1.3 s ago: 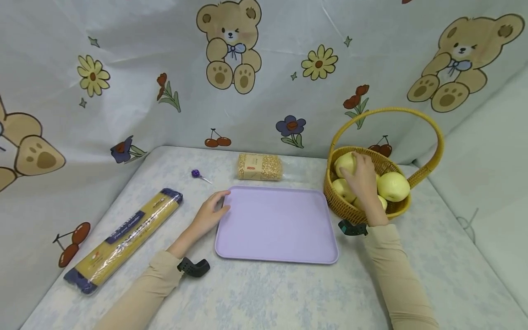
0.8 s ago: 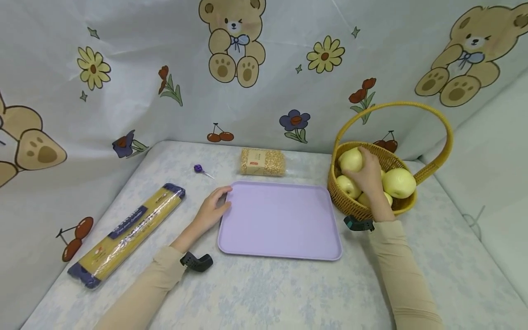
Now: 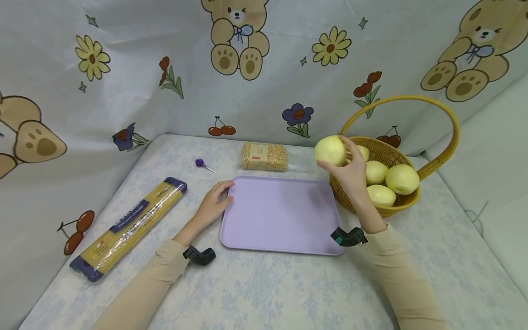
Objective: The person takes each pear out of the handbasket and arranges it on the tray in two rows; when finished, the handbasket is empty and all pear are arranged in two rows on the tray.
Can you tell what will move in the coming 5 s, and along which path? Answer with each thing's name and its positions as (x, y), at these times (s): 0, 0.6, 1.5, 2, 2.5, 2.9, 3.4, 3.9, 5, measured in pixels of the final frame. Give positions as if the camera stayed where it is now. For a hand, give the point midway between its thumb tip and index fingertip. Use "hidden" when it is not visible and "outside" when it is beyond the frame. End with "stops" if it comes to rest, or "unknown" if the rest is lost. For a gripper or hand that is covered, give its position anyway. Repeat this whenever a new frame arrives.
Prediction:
pale yellow pear: (330, 152) (264, 185) (254, 191) stops
pale yellow pear: (402, 179) (402, 179) (402, 179) (402, 179) (402, 179) (402, 179) (401, 179) (400, 179) (299, 187)
right hand: (333, 148) (265, 181) (253, 187) (269, 183) (354, 165) (405, 162) (405, 169) (405, 171) (300, 185)

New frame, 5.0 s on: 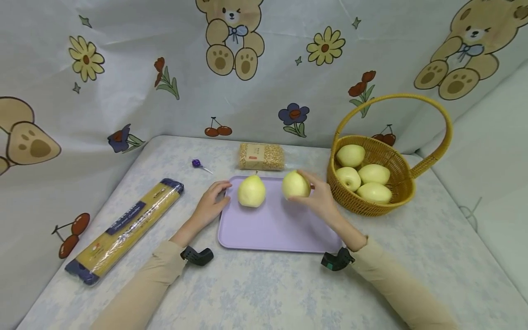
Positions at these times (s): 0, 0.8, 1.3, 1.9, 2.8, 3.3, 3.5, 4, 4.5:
pale yellow pear: (296, 186) (284, 191) stops
pale yellow pear: (347, 179) (347, 179) (347, 179) (347, 179) (347, 179) (357, 163) (347, 164) (320, 183) (315, 193)
right hand: (297, 184) (282, 189) (289, 184) (350, 161) (350, 174) (362, 158) (353, 160) (322, 181) (317, 190)

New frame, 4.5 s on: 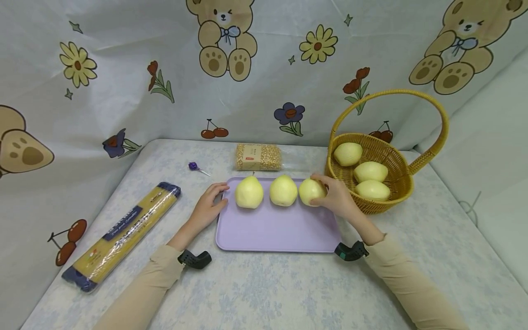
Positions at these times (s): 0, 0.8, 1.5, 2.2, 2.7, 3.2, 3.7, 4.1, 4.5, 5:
pale yellow pear: (372, 191) (372, 191) (371, 189) (368, 186) (305, 188) (245, 235) (245, 233) (261, 230) stops
right hand: (315, 189) (320, 185) (373, 184) (369, 178) (309, 184) (245, 234) (245, 233) (290, 186) (365, 151) (371, 165)

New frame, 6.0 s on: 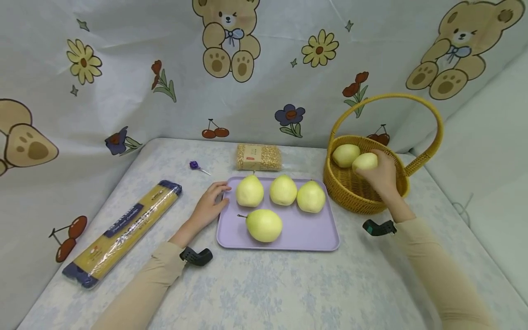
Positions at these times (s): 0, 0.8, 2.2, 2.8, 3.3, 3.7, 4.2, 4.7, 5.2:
pale yellow pear: (264, 225) (264, 225) (257, 224) (257, 228) (256, 228) stops
pale yellow pear: (367, 164) (293, 218) (288, 232) stops
right hand: (368, 160) (294, 221) (266, 221) (258, 226) (261, 231) (259, 229) (324, 150) (344, 146) (347, 153)

